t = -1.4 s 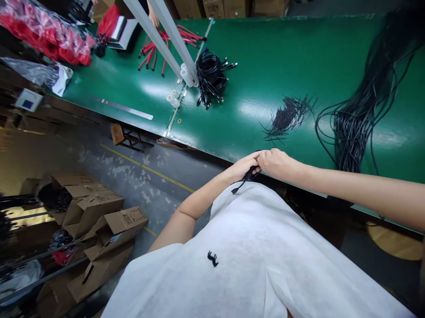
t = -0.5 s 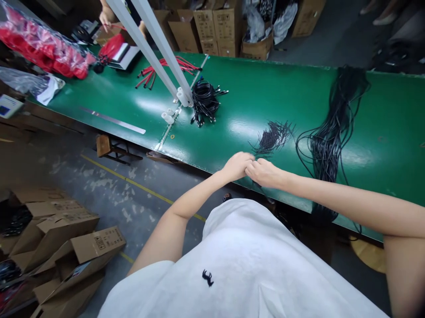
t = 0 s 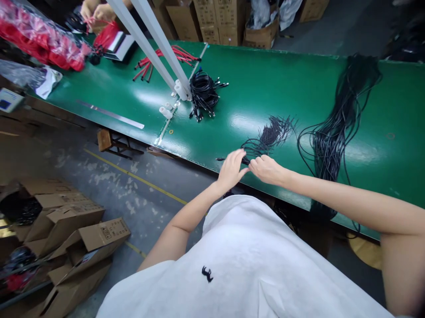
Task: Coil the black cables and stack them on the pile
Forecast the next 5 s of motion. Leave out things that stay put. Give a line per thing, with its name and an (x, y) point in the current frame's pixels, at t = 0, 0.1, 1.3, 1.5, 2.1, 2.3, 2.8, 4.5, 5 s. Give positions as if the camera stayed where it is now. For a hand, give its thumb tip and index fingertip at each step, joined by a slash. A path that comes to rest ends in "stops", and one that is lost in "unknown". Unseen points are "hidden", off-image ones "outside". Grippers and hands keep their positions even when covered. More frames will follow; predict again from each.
black cable: (248, 154) (250, 154) (238, 154) (229, 164) (208, 67) (204, 78) (203, 78) hidden hidden
black cable: hidden hidden hidden hidden hidden hidden hidden (228, 233) (237, 221)
left hand: (249, 170)/(251, 161) (249, 169)/(249, 163) (239, 171)/(240, 169) (229, 170)/(233, 169) (199, 170)/(202, 167) (198, 174)/(202, 171) (216, 169)/(221, 167) (220, 220)/(218, 223) (220, 224)/(226, 229)
right hand: (254, 168)/(255, 170) (252, 168)/(253, 171) (240, 168)/(240, 164) (226, 170)/(230, 171) (198, 79)/(201, 81) (192, 86)/(192, 81) (256, 201)/(257, 204) unknown

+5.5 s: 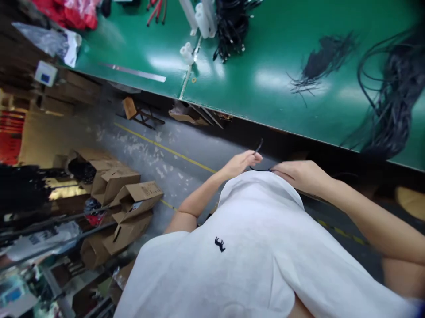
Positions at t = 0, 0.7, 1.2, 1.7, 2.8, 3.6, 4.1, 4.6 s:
black cable: (259, 165) (241, 150) (264, 164) (246, 163) (248, 144) (305, 164) (297, 165) (277, 140)
left hand: (253, 152)/(256, 155) (220, 133)/(227, 130) (261, 166)/(262, 174) (247, 145)/(253, 146) (243, 135)/(250, 138) (314, 152)/(311, 162) (302, 148)/(309, 157) (234, 123)/(235, 147)

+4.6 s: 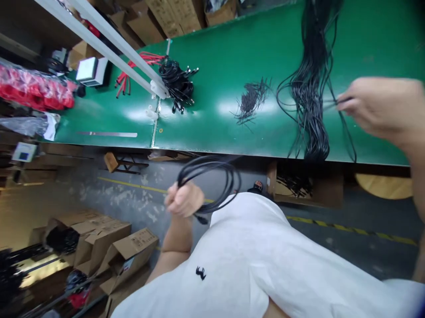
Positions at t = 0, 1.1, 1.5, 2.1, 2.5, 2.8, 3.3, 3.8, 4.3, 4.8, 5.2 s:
black cable: (211, 183) (223, 187) (219, 188) (201, 185) (201, 182) (229, 199) (225, 205) (219, 212) (216, 218) (218, 205) (213, 186)
left hand: (165, 187)/(178, 199) (198, 179)/(207, 176) (224, 190)/(230, 188) (169, 181)/(179, 173) (207, 183)/(213, 181) (226, 205)/(233, 206) (218, 216)/(228, 217) (209, 220)/(218, 222) (205, 215)/(217, 224) (205, 203)/(208, 213) (202, 176)/(203, 192)
right hand: (329, 108)/(337, 116) (267, 159)/(268, 164) (249, 205)/(248, 204) (289, 172)/(293, 175) (260, 203)/(262, 201) (236, 188)/(243, 187) (231, 193)/(224, 182) (224, 201)/(212, 188) (217, 202)/(219, 204) (219, 192)/(218, 188) (216, 184)/(219, 187)

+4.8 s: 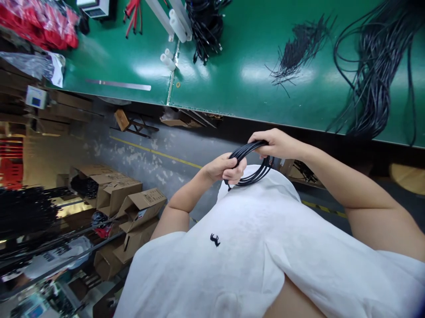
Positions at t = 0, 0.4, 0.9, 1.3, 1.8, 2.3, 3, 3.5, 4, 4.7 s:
black cable: (251, 163) (242, 145) (250, 151) (250, 158) (250, 138) (239, 140) (237, 158) (249, 130) (261, 119) (248, 103)
left hand: (241, 156)/(238, 169) (234, 131)/(234, 149) (241, 140)/(241, 159) (243, 144)/(250, 163) (244, 138)/(243, 152) (227, 135)/(229, 151) (232, 155)/(233, 167) (248, 119)/(252, 142) (256, 115)/(257, 130) (240, 99)/(246, 111)
right hand: (252, 150)/(249, 147) (245, 145)/(244, 150) (252, 137)/(243, 137) (244, 143)/(242, 146) (250, 127)/(251, 124) (242, 140)/(244, 143) (238, 160)/(238, 152) (252, 132)/(247, 134) (264, 109)/(261, 117) (295, 55)/(304, 65)

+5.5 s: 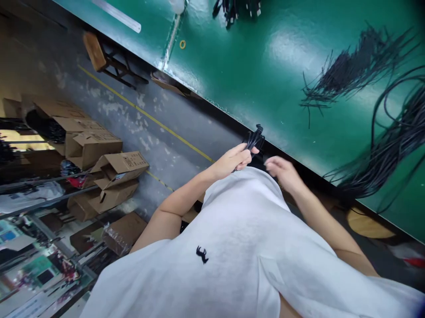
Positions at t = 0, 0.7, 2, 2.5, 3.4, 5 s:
black cable: (254, 146) (236, 156) (240, 165) (256, 136) (261, 126) (238, 82)
black twist tie: (264, 163) (238, 156) hidden hidden hidden hidden
left hand: (253, 149)/(255, 153) (237, 154)/(239, 150) (250, 154)/(261, 138) (260, 129)/(258, 126) (259, 143)/(263, 133) (230, 80)/(230, 72)
right hand: (270, 159)/(270, 160) (237, 155)/(239, 157) (253, 150)/(254, 148) (262, 131)/(262, 131) (264, 139)/(264, 139) (265, 106)/(265, 105)

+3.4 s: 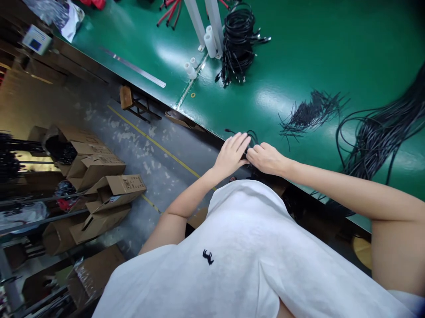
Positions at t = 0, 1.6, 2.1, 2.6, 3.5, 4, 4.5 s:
black cable: (248, 146) (233, 118) (230, 117) (232, 112) stops
black cable: hidden hidden hidden (313, 194) (375, 258) (282, 273) (290, 168)
left hand: (248, 160)/(251, 152) (226, 117)/(227, 112) (221, 117)/(222, 110) (248, 164)/(250, 161) (285, 245)/(301, 240) (246, 191)/(242, 193) (235, 188)/(236, 192)
right hand: (251, 156)/(252, 158) (254, 135)/(254, 135) (257, 171)/(255, 171) (291, 196)/(291, 201) (339, 250)/(319, 248) unknown

